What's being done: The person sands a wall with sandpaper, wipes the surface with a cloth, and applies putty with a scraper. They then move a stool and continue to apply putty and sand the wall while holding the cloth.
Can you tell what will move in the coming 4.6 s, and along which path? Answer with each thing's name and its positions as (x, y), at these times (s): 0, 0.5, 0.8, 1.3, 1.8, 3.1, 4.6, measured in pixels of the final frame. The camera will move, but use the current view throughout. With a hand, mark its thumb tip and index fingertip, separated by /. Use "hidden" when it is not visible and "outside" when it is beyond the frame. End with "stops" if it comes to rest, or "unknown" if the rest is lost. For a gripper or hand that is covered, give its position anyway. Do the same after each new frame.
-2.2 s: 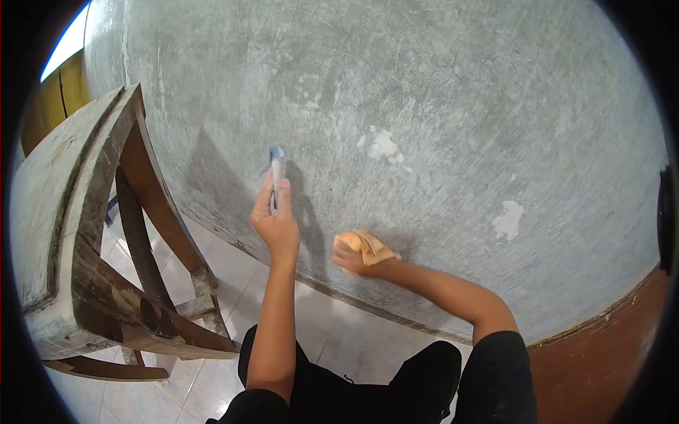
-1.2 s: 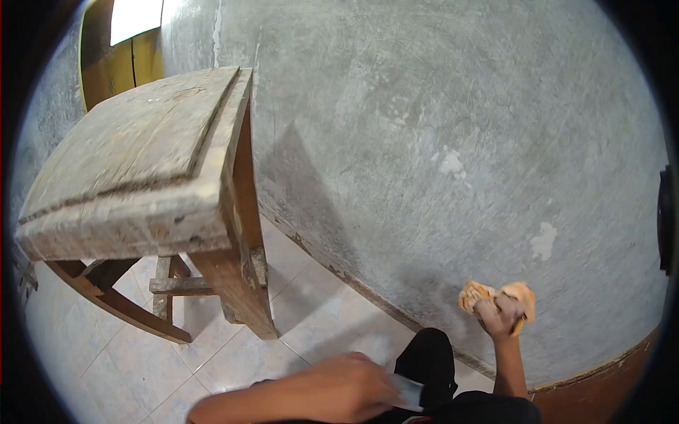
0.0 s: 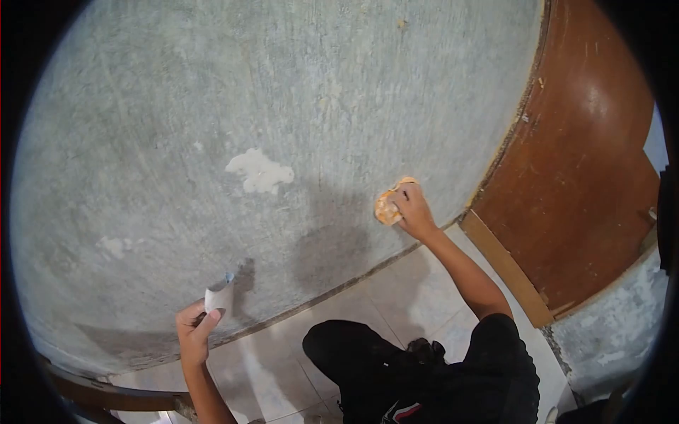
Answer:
folded gray-blue sandpaper: (220, 295) (216, 336) outside hidden hidden hidden hidden
orange cloth: (393, 202) (386, 299) outside hidden hidden hidden hidden
left hand: (218, 310)/(222, 304) (225, 361)/(231, 356) outside unknown
right hand: (394, 211)/(392, 200) (391, 305)/(383, 295) (401, 402)/(364, 372) unknown

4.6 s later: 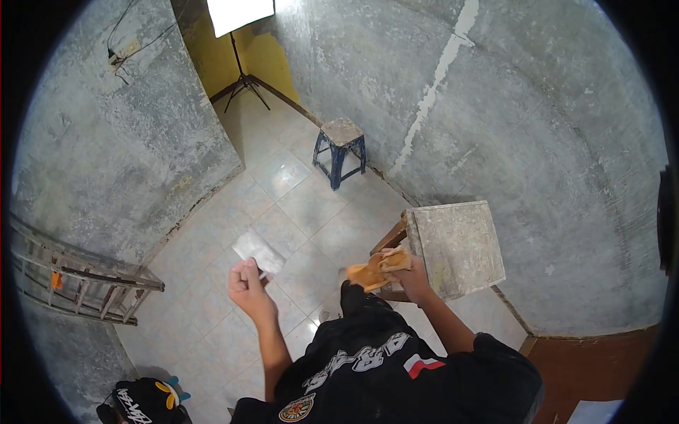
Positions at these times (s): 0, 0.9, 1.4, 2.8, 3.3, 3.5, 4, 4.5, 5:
folded gray-blue sandpaper: (260, 254) (326, 152) (316, 133) hidden hidden hidden hidden (382, 141) (377, 118)
orange cloth: (379, 269) (338, 153) (334, 124) (280, 125) (313, 131) (332, 143) (366, 147) (391, 158) (409, 170)
left hand: (252, 260)/(255, 260) (320, 160)/(322, 160) (306, 135)/(310, 135) (273, 120)/(287, 128) (303, 144)/(314, 140) (318, 154)/(331, 148) (357, 145)/(363, 136) (375, 141)/(381, 135) (371, 115)/(376, 118)
right hand: (387, 269)/(384, 251) (335, 165)/(346, 142) (327, 135)/(349, 121) (284, 126)/(292, 128) (322, 135)/(323, 133) (343, 146)/(342, 145) (376, 153)/(375, 149) (400, 164)/(399, 161) (416, 176)/(415, 174)

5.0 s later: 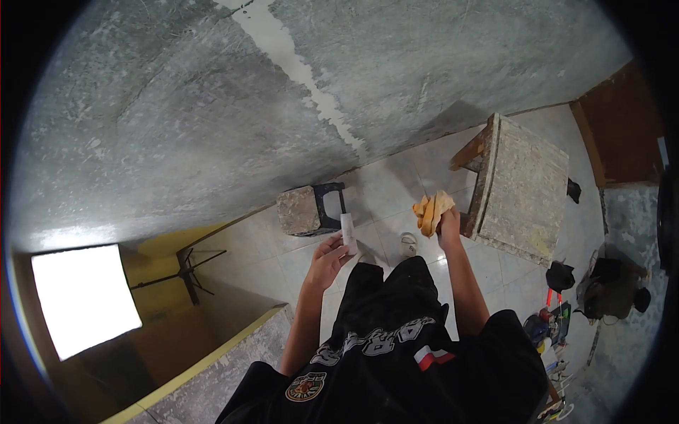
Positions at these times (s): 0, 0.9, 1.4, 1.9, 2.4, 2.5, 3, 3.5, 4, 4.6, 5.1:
folded gray-blue sandpaper: (348, 233) (362, 181) (363, 173) (368, 169) (361, 159) stops
orange cloth: (432, 211) (383, 191) (378, 173) (374, 180) stops
left hand: (345, 247)/(346, 230) (361, 182)/(363, 181) (362, 173)/(364, 170) (364, 173)/(362, 171) (384, 204)/(380, 199) (385, 211)/(382, 205) (388, 200)/(386, 194) (381, 192)/(379, 185) (371, 176)/(367, 172) stops
right hand: (442, 205)/(435, 199) (381, 186)/(384, 185) (373, 170)/(377, 167) (368, 171)/(365, 170) (367, 160)/(360, 158) (369, 155)/(361, 155) stops

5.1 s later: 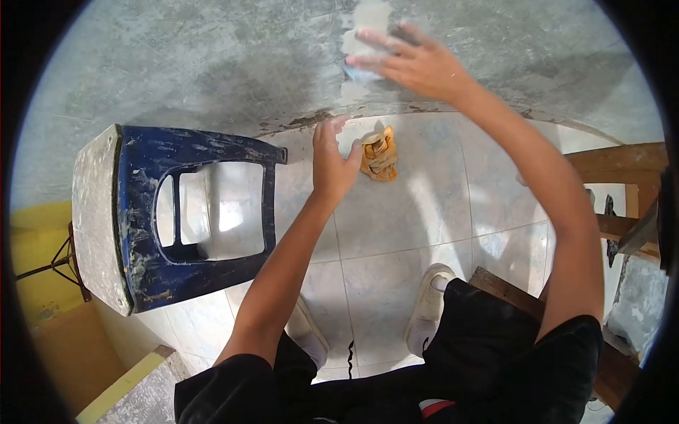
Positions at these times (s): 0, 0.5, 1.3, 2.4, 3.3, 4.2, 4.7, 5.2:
folded gray-blue sandpaper: (367, 68) hidden hidden (354, 46) (353, 53) (359, 28) (378, 133) (363, 130)
left hand: (356, 141)/(348, 118) (348, 142)/(338, 117) (339, 110)/(324, 87) (324, 69)/(303, 47) (325, 65)/(296, 39) (340, 105)/(321, 76) (350, 128)/(356, 92) (355, 141)/(351, 129)
right hand: (390, 70)/(355, 61) (386, 34)/(368, 15) (392, 18)/outside (385, 53)/(360, 33) (380, 67)/(350, 57) (391, 57)/(359, 27) (375, 129)/(375, 124) (383, 131)/(381, 126)

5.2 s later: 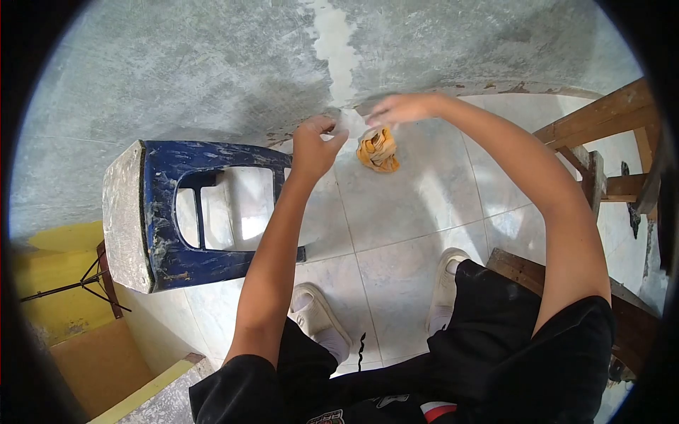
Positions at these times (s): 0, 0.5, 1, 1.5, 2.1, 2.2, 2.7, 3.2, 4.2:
folded gray-blue sandpaper: (351, 124) (332, 61) (333, 55) (309, 64) (319, 63) (307, 60) (312, 63) (264, 82) (319, 96)
orange cloth: (378, 149) (378, 149) (378, 149) (378, 149) (377, 148) (374, 146) (348, 79) (353, 89) (376, 108)
left hand: (344, 135)/(341, 125) (324, 76)/(340, 55) (366, 85)/(340, 49) (353, 80)/(307, 53) (356, 88)/(323, 51) (349, 81)/(311, 52) (304, 81)/(313, 58) (279, 88)/(264, 73) (323, 107)/(315, 93)
right hand: (368, 122)/(370, 119) (433, 146)/(439, 141) (421, 150)/(423, 147) (422, 148)/(422, 148) (390, 159)/(375, 138) (382, 163)/(367, 140) (357, 82)/(341, 72) (362, 90)/(345, 94) (386, 108)/(375, 106)

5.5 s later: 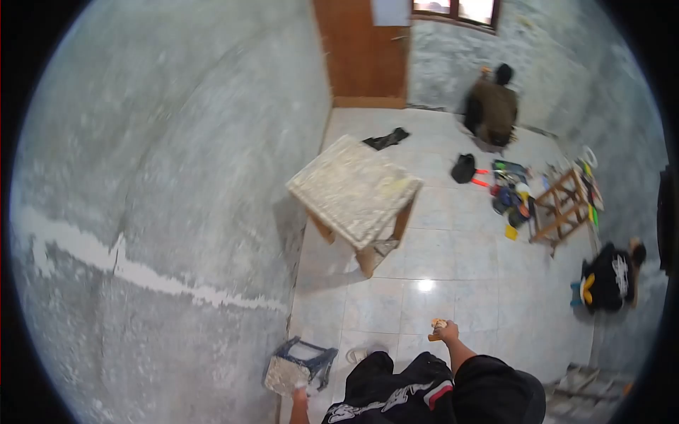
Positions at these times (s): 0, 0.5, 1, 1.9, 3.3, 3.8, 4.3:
folded gray-blue sandpaper: (304, 389) (383, 363) (495, 347) (557, 348) (566, 346) (587, 291) (585, 270)
orange cloth: (437, 329) (466, 374) outside outside hidden (593, 333) (583, 341)
left hand: (304, 383)/(307, 387) (388, 357)/(385, 358) (501, 342)/(497, 339) (559, 349)/(555, 349) (571, 343)/(567, 341) (589, 290)/(586, 291) (586, 270)/(583, 272)
right hand: (435, 330)/(442, 326) (468, 381)/(470, 372) outside outside unknown

